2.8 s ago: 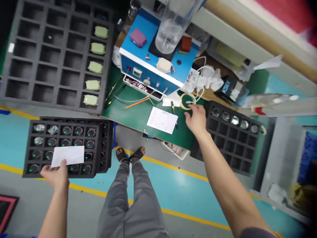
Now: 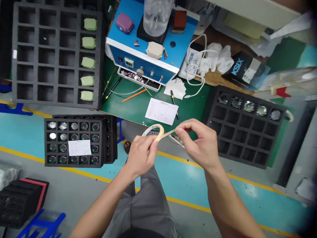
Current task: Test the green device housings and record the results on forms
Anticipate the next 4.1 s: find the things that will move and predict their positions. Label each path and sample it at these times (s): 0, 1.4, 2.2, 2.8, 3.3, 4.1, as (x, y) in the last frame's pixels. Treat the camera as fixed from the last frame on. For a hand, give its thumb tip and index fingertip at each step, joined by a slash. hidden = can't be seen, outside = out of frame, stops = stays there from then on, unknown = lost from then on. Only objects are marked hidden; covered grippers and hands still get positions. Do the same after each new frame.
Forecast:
roll of masking tape: (153, 134) (192, 115) stops
white paper form: (80, 147) (80, 147) (86, 154) stops
strip of masking tape: (168, 134) (132, 153) (86, 152) (92, 145) stops
left hand: (156, 141)/(160, 144) (98, 170)/(94, 166) (85, 156)/(84, 156) stops
right hand: (177, 129)/(178, 134) (136, 156)/(140, 155) (84, 152)/(92, 149) (91, 146)/(93, 142) (92, 146)/(94, 141) (93, 146)/(95, 139)

